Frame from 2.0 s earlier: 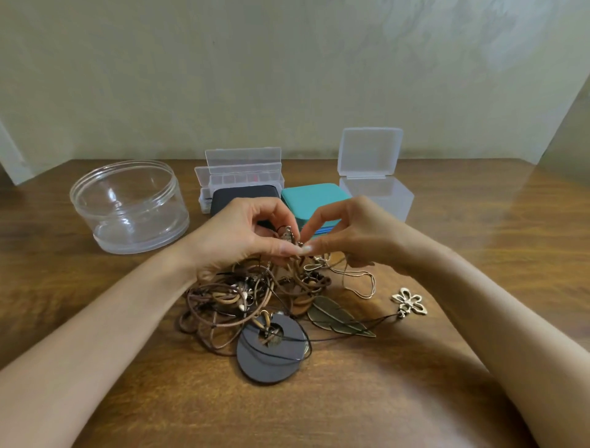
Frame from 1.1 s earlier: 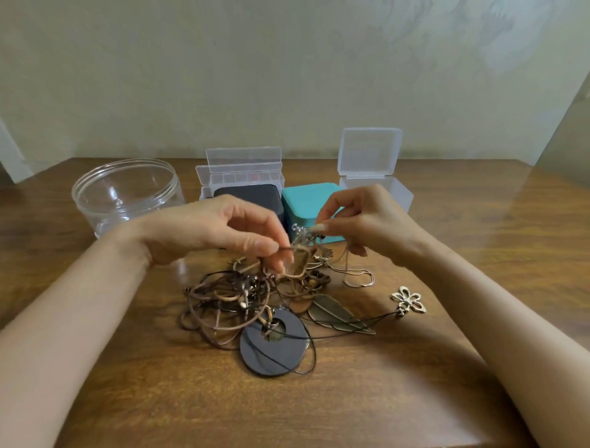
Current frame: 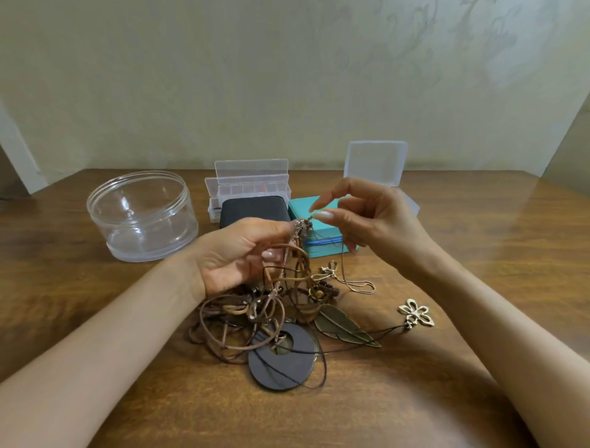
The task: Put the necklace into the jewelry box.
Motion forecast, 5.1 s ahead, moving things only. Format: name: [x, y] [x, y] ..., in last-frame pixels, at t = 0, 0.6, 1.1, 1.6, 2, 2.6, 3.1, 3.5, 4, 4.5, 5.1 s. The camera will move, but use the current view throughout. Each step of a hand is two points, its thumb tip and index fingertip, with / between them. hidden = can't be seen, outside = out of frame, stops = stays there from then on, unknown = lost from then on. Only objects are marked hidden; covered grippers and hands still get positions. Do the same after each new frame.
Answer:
thin gold chain necklace: [343, 270] [359, 266] [360, 262] [338, 257] [341, 256] [338, 255] [345, 245] [343, 262] [342, 263] [348, 265] [346, 266]
left hand: [297, 231]/[311, 244] [299, 215]/[308, 222] [310, 227]/[312, 224] [307, 218]/[309, 222] [303, 220]/[307, 221] [296, 213]/[296, 213] [317, 234]/[319, 234] [314, 227]/[334, 214] [308, 222]/[319, 220] [311, 226]/[311, 228] [317, 232]/[311, 230]
right hand: [318, 215]/[316, 212] [348, 184]/[337, 202] [359, 169]/[348, 185] [346, 178]/[350, 196] [354, 178]/[352, 190] [343, 184]/[347, 198] [347, 177]/[347, 192] [326, 199]/[324, 215] [338, 195]/[328, 206] [326, 211]/[337, 218] [334, 223]/[338, 226]

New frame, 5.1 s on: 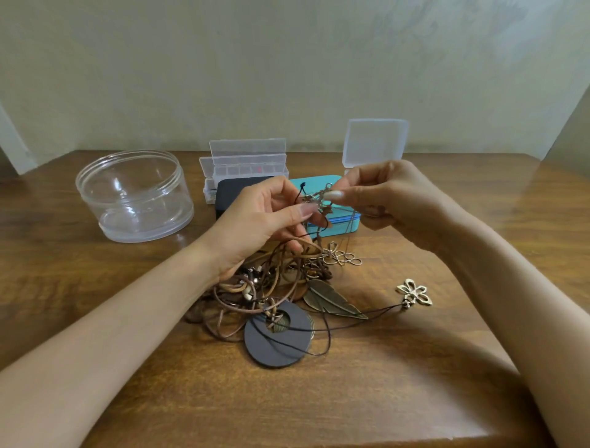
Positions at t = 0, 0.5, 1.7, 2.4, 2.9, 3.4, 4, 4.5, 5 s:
thin gold chain necklace: [345, 245] [340, 243] [353, 248] [347, 246] [348, 244] [363, 235] [337, 241] [382, 244] [375, 246]
tangled bunch of cord necklaces: [270, 286] [269, 285] [272, 286] [272, 287] [270, 287] [270, 292] [281, 280] stops
left hand: [316, 210]/[309, 208] [308, 213]/[302, 207] [305, 211]/[299, 210] [322, 203]/[324, 189] [287, 178]/[288, 187] [309, 216]/[297, 215] [362, 228]/[354, 176] [331, 227]/[318, 169] [327, 198]/[323, 166]
right hand: [333, 200]/[337, 204] [332, 183]/[324, 199] [332, 205]/[337, 216] [323, 186]/[331, 197] [355, 163]/[345, 164] [380, 129]/[372, 133] [351, 154]/[337, 149] [347, 207]/[361, 210] [337, 219]/[358, 210]

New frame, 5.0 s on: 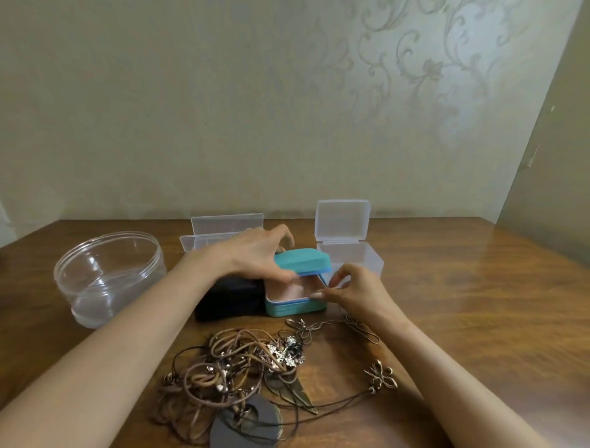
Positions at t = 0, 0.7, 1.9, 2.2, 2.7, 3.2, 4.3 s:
thin gold chain necklace: [346, 321] [351, 320] [317, 215] [310, 264] [300, 253] [281, 243] [294, 308]
teal jewelry box: [297, 284] [303, 277] [307, 290] [310, 292] [310, 294] [304, 296] [309, 300]
left hand: [298, 277]/[295, 245] [290, 286]/[273, 228] [291, 259]/[282, 254] [287, 249]/[283, 255] [292, 255]/[287, 259] [273, 254]/[262, 250] [272, 230]/[257, 234]
right hand: [309, 295]/[329, 285] [321, 278]/[328, 285] [304, 102]/[299, 109] [292, 164]/[289, 171] [287, 144]/[283, 146] [274, 129]/[272, 131] [298, 254]/[293, 252]

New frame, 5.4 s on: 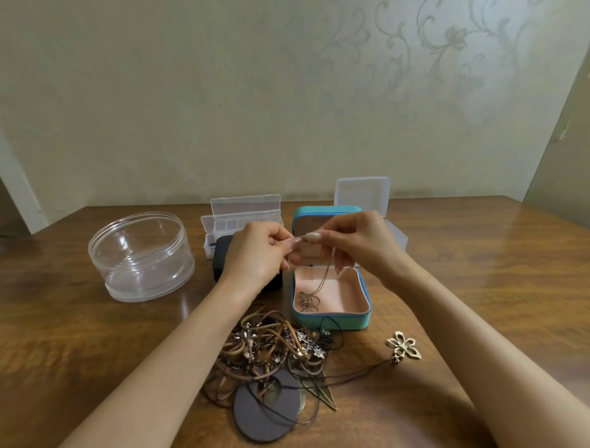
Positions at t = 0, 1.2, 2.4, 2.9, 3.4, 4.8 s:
thin gold chain necklace: [318, 288] [314, 289] [337, 281] [336, 277] [330, 279] [332, 284]
left hand: [297, 238]/[300, 246] [310, 233]/[317, 227] [308, 232]/[304, 247] [307, 224]/[303, 212] [303, 221]/[303, 205] [297, 230]/[297, 224]
right hand: [310, 234]/[313, 240] [312, 222]/[314, 234] [318, 217]/[319, 217] [308, 216]/[304, 216] [311, 216]/[305, 220] [315, 217]/[309, 222]

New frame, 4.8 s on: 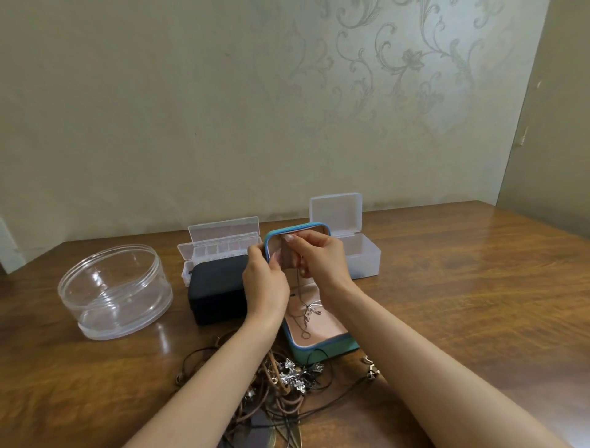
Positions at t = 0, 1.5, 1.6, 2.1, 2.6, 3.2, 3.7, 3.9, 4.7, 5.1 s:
thin gold chain necklace: [304, 305] [301, 316] [297, 315] [293, 310] [283, 302] [283, 306] [272, 305] stops
teal jewelry box: [309, 294] [318, 300] [318, 300] [317, 298] [312, 293] [306, 288] [303, 287] [292, 283] [293, 294] [295, 295]
left hand: [270, 252]/[271, 245] [279, 249]/[285, 261] [278, 249]/[285, 261] [274, 248]/[281, 256] [268, 241]/[275, 254] [282, 247]/[277, 245] [279, 253]/[266, 240] [274, 245]/[260, 238] [252, 251]/[254, 241] [297, 333]/[281, 261]
right hand: [287, 238]/[282, 243] [287, 238]/[283, 245] [290, 240]/[286, 244] [303, 247]/[304, 259] [298, 253]/[298, 259] [298, 300]/[293, 296] [306, 296]/[288, 300] [293, 339]/[293, 322] [324, 348]/[317, 331] [318, 293]/[318, 291]

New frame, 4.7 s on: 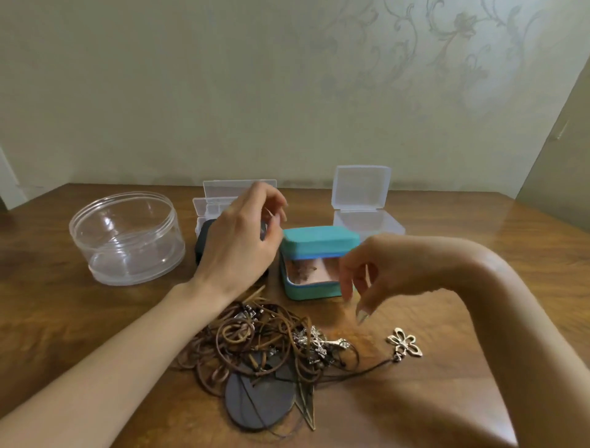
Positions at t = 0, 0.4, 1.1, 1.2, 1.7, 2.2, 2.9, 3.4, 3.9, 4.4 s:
teal jewelry box: [318, 262] [318, 264] [322, 258] [316, 257] [310, 244] stops
silver cross pendant necklace: [321, 342] [321, 342] [321, 342] [321, 342] [321, 342] [321, 342] [317, 351] [326, 262] [345, 197] [376, 195]
left hand: [280, 213]/[282, 202] [316, 302]/[302, 228] [326, 260]/[314, 216] [320, 240]/[312, 210] [270, 194]/[265, 186] [291, 264]/[317, 272] [292, 258]/[310, 259] [327, 306]/[316, 294] [343, 284]/[334, 290] [316, 231]/[324, 250]
right hand: [347, 320]/[341, 302] [342, 265]/[343, 263] [345, 275]/[336, 274] [343, 272]/[335, 271] [331, 285]/[341, 282] [327, 274]/[325, 276] [321, 358]/[321, 343] [332, 282]/[333, 273] [338, 224]/[345, 216] [369, 209]/[357, 189]

